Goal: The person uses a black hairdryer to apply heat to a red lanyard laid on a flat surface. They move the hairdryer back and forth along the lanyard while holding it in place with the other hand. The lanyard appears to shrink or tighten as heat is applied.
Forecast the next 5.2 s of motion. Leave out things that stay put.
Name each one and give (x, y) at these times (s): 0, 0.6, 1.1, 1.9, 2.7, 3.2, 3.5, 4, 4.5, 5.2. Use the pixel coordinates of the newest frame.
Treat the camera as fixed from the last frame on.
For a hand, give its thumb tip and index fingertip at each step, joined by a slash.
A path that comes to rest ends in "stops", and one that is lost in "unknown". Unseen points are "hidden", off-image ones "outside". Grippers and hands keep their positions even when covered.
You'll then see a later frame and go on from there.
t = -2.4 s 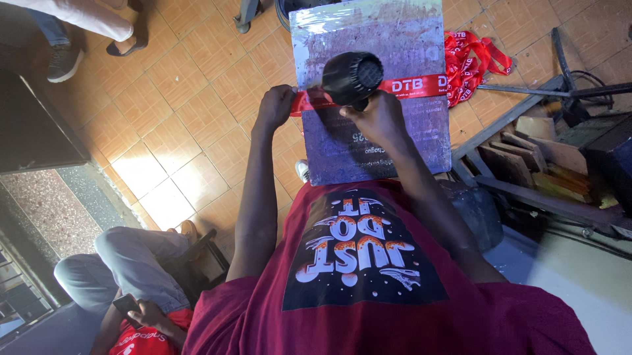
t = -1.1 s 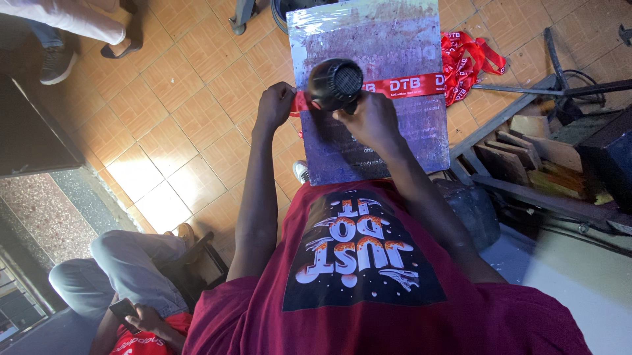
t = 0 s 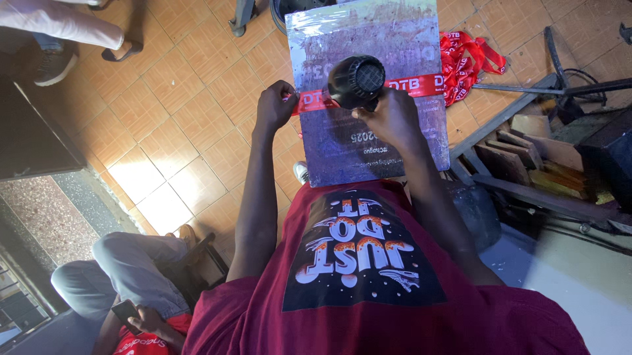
black hairdryer: (355, 82) (337, 87) (336, 89) (384, 76) (377, 77) (356, 82) (367, 80) (383, 83) (357, 91) (396, 81)
red printed lanyard: (389, 88) (373, 89) (373, 89) (354, 91) (405, 84) (388, 84) (397, 84) (350, 94) (388, 84) (362, 92)
left hand: (299, 96)/(294, 95) (293, 92)/(293, 93) (292, 91)/(293, 93) (320, 93)/(316, 84) (318, 98)/(315, 88) (327, 108)/(315, 86) (328, 111)/(315, 86) stops
right hand: (358, 112)/(371, 111) (344, 114)/(357, 112) (342, 117)/(353, 114) (382, 108)/(396, 102) (376, 107)/(389, 103) (361, 113)/(373, 107) (372, 109)/(384, 105) (384, 113)/(397, 110) (362, 121)/(373, 114) (394, 112)/(409, 106)

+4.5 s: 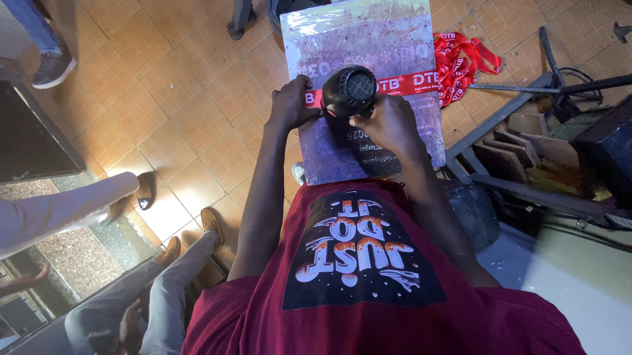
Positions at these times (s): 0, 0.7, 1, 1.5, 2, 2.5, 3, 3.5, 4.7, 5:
black hairdryer: (350, 92) (388, 82) (378, 78) (380, 70) (360, 74) (386, 79) (359, 91) (397, 80) (384, 90) (372, 83)
red printed lanyard: (381, 86) (355, 94) (348, 94) (354, 94) (394, 85) (354, 93) (392, 85) (360, 94) (352, 97) (341, 99)
left hand: (321, 115)/(310, 87) (321, 116)/(310, 87) (320, 115)/(309, 87) (321, 115)/(309, 87) (322, 116)/(310, 87) (321, 112)/(310, 88) (317, 97)/(316, 87) (339, 94)/(337, 84) (328, 117)/(316, 90) (328, 120)/(316, 89)
right hand: (355, 121)/(365, 115) (386, 113)/(401, 107) (380, 110)/(391, 101) (379, 104)/(397, 96) (356, 117)/(364, 108) (391, 110)/(401, 105) (363, 120)/(374, 111) (396, 112)/(408, 108) (389, 121)/(399, 116) (374, 114)/(386, 109)

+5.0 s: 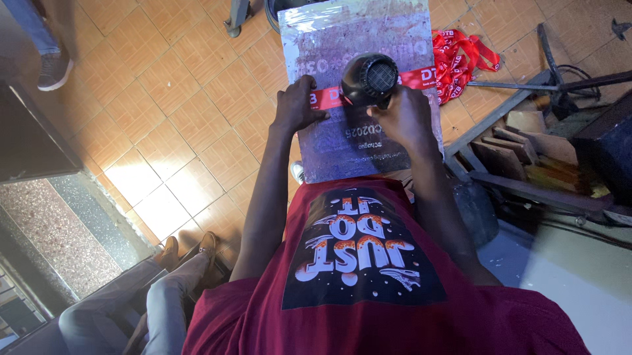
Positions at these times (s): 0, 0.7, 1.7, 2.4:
black hairdryer: (369, 80) (355, 88) (360, 82) (354, 94)
red printed lanyard: (339, 97) (387, 84) (391, 83) (385, 87)
left hand: (326, 118)/(314, 87) (329, 119)/(314, 86) (328, 118)/(313, 87) (319, 103)/(314, 88)
right hand: (372, 111)/(384, 107) (362, 118)/(374, 112) (366, 109)/(377, 103) (363, 122)/(373, 117)

